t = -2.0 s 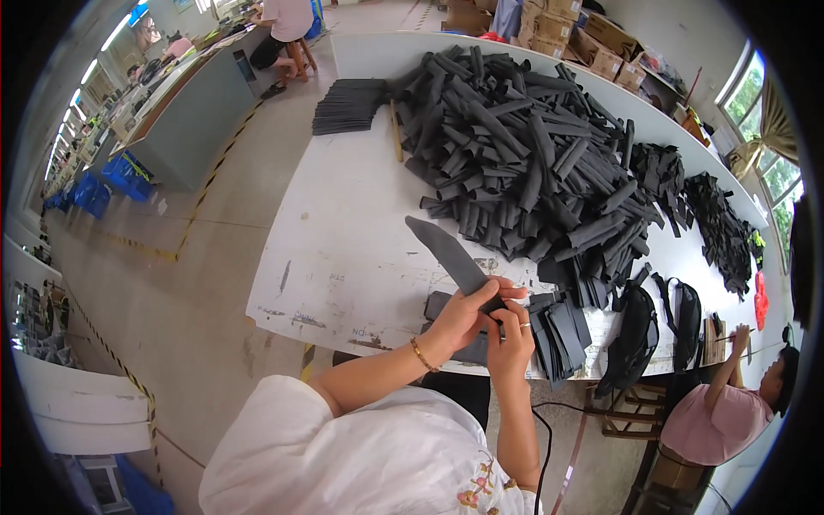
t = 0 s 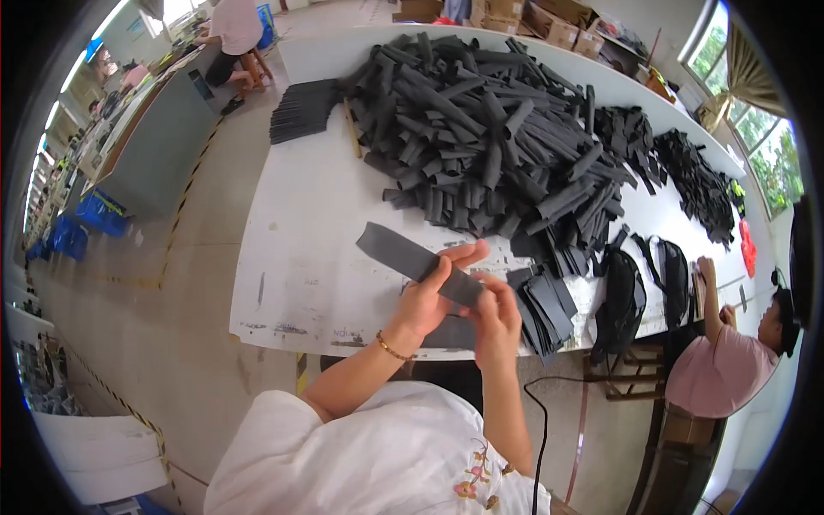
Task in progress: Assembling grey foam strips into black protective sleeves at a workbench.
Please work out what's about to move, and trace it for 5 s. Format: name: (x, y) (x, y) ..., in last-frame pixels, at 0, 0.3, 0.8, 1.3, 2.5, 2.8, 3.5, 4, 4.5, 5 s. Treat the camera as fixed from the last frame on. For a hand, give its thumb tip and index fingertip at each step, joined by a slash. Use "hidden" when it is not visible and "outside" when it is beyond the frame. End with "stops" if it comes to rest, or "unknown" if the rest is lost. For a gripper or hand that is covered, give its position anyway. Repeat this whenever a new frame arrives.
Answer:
black fabric sleeve: (422, 264) (446, 281) (450, 300) (456, 305) (456, 305) (456, 305) (456, 305) (456, 305) (456, 305) hidden
black fabric sleeve: hidden hidden hidden hidden (485, 228) (490, 251) (472, 252) (460, 245) (432, 248) (426, 252)
grey foam strip: hidden hidden hidden hidden (541, 300) (529, 319) (508, 299) (493, 311) (474, 310) (473, 304)
left hand: (441, 259)/(466, 247) (406, 257)/(414, 252) (413, 276)/(413, 271) (416, 289)/(412, 286) (497, 231)/(498, 235) (497, 254)/(499, 257) (491, 264)/(484, 257) (496, 272)/(504, 266) (473, 269)/(488, 271) (449, 253)/(465, 248)
right hand: (480, 295)/(481, 295) (490, 305)/(498, 302) (500, 302)/(503, 299) (504, 327)/(514, 321) (541, 307)/(548, 303) (517, 330)/(535, 318) (512, 313)/(520, 300) (481, 310)/(502, 291) (468, 313)/(480, 299) (466, 315)/(473, 313)

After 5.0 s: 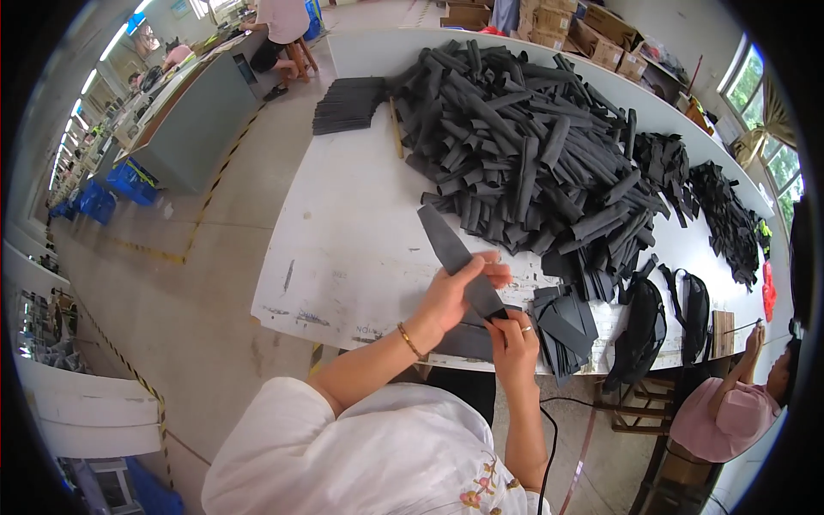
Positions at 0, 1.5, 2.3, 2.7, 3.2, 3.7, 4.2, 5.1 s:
black fabric sleeve: (457, 257) (476, 298) (477, 313) stops
black fabric sleeve: (527, 180) (527, 180) (527, 180) (527, 182) (511, 218) (482, 243) (481, 246) (454, 247)
grey foam strip: hidden hidden (559, 320) (558, 324) (538, 316) (503, 302) (510, 303) hidden
left hand: (481, 261)/(497, 258) (451, 264)/(461, 262) (487, 221)/(486, 217) (518, 198)/(510, 189) (510, 229)/(512, 230) (487, 252)/(485, 248) (498, 271)/(485, 254) (489, 267)/(503, 271)
right hand: (489, 324)/(497, 324) (520, 317)/(522, 317) (551, 333)/(567, 318) (554, 346)/(561, 334) (526, 326)/(544, 319) (511, 319)/(516, 302) (508, 311)/(522, 290) (488, 320)/(497, 311)

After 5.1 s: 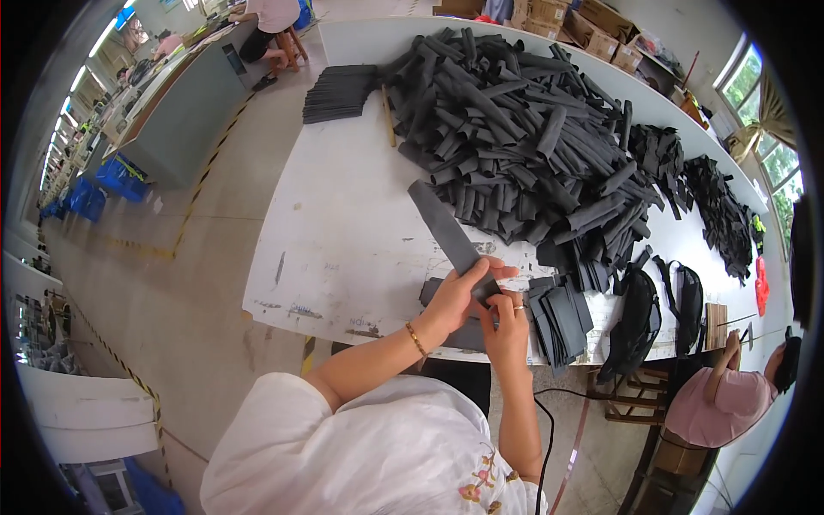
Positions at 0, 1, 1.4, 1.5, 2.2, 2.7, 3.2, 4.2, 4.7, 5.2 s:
black fabric sleeve: (451, 238) (457, 254) (471, 264) (479, 274) (472, 301) (479, 304) stops
black fabric sleeve: (551, 131) (551, 131) (551, 131) (551, 131) (551, 131) (551, 131) (555, 124) (482, 237) (481, 243) (465, 247)
grey foam strip: hidden hidden hidden hidden hidden hidden (550, 312) (506, 295) (515, 297) (497, 314)
left hand: (486, 258)/(500, 263) (480, 256)/(501, 257) (477, 253)/(502, 248) (462, 244)/(479, 242) (446, 275)/(453, 274) (457, 276)/(455, 271) (553, 136)/(538, 127) (486, 246)/(491, 245) (501, 271)/(493, 252) (494, 257)/(504, 261)
right hand: (484, 312)/(494, 303) (486, 300)/(495, 299) (514, 297)/(510, 293) (514, 300)/(512, 300) (509, 326)/(519, 322) (532, 338)/(547, 329) (550, 333)/(554, 327) (512, 312)/(519, 296) (510, 304)/(522, 284) (488, 314)/(502, 302)

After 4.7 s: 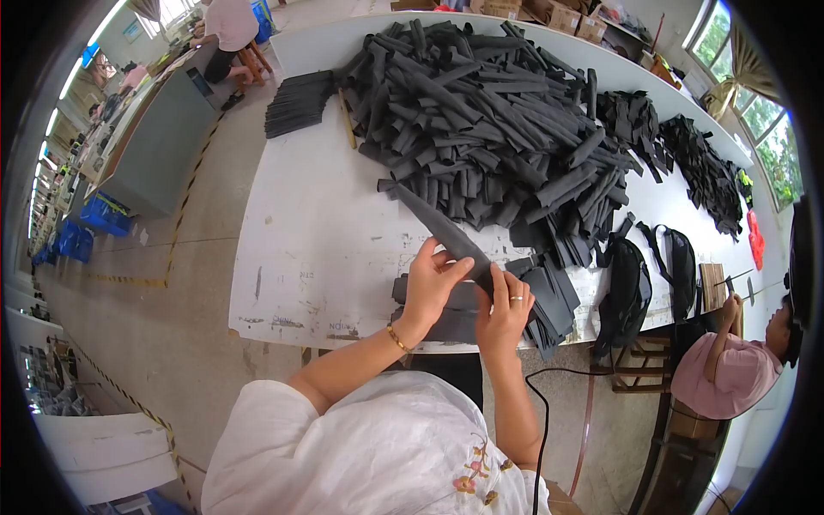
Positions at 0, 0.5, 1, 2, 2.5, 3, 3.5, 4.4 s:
black fabric sleeve: (444, 232) (427, 238) (418, 244) (412, 252) (418, 253) (443, 293) stops
black fabric sleeve: (440, 97) (440, 97) (440, 97) (440, 97) (440, 97) (440, 97) (440, 97) (440, 132)
grey foam strip: (487, 282) (472, 302) hidden hidden hidden hidden hidden hidden
left hand: (468, 258)/(459, 239) (458, 245)/(470, 248) (454, 252)/(469, 252) (443, 257)/(462, 256) (424, 238)/(450, 229) (406, 265)/(408, 261) (414, 204)/(412, 199) (440, 151)/(444, 146)
right hand: (484, 290)/(492, 268) (463, 303)/(475, 289) (462, 300)/(468, 293) (458, 295)/(462, 293) (484, 283)/(488, 286) (491, 290)/(490, 295) (530, 304)/(544, 295) (537, 293)/(551, 277)

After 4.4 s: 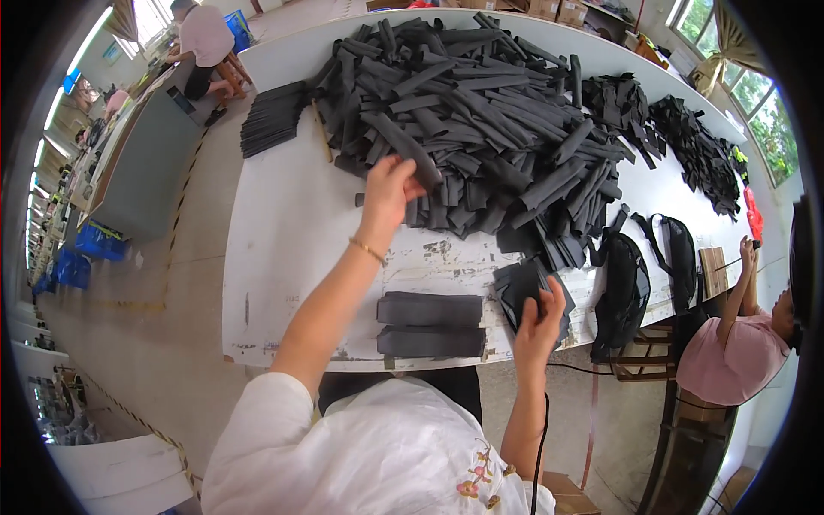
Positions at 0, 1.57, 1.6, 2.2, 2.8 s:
black fabric sleeve: (404, 147) (390, 265) (386, 266) (365, 273) (363, 283)
grey foam strip: (525, 292) (460, 302) (459, 304) (447, 314) (457, 306)
left hand: (412, 161)/(417, 155) (435, 261)/(435, 239) (437, 262)/(439, 239) (440, 269)/(454, 279) (422, 261)/(440, 263)
right hand: (525, 302)/(538, 285) (455, 303)/(465, 283) (449, 304)/(461, 283) (441, 311)/(448, 302) (450, 321)/(455, 316)

